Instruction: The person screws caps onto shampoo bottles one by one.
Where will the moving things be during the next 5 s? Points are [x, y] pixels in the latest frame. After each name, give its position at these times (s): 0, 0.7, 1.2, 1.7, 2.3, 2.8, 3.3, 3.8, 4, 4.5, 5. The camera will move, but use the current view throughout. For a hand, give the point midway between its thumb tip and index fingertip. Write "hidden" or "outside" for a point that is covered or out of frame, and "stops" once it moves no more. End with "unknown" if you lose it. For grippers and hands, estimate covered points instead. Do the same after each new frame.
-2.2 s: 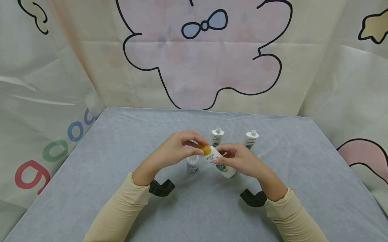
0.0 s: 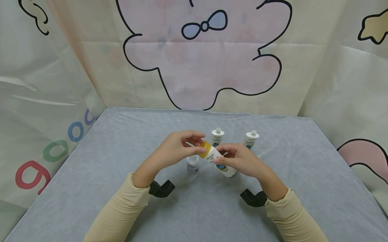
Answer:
left hand: [209, 145] [210, 149] [209, 150] [209, 150] [210, 151] [211, 153] [211, 150] [210, 152] [210, 152] [210, 152] [211, 148]

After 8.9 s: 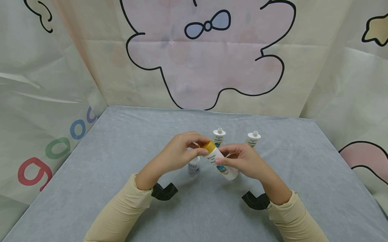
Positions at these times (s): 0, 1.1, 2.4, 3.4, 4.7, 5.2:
white shampoo bottle: [222, 164] [222, 166] [205, 141] [182, 137] hidden hidden
yellow bottle cap: [209, 148] [211, 147] [201, 125] [179, 124] [179, 128] [179, 128]
left hand: [213, 149] [214, 147] [203, 132] [180, 128] [202, 137] [207, 142]
right hand: [217, 159] [219, 160] [206, 135] [186, 127] [214, 125] [229, 131]

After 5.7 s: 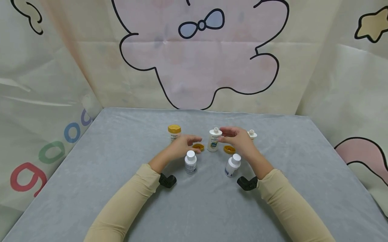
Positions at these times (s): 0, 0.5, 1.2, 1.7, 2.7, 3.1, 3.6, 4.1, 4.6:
yellow bottle cap: [198, 148] [198, 148] [201, 151] [202, 137] [197, 133] [196, 132] [196, 130] [196, 128] [199, 131]
left hand: [204, 146] [203, 148] [206, 150] [205, 138] [201, 134] [202, 132] [198, 132] [199, 129] [201, 132]
right hand: [221, 134] [218, 137] [218, 140] [221, 139] [217, 142] [216, 142] [217, 141] [216, 145] [214, 146]

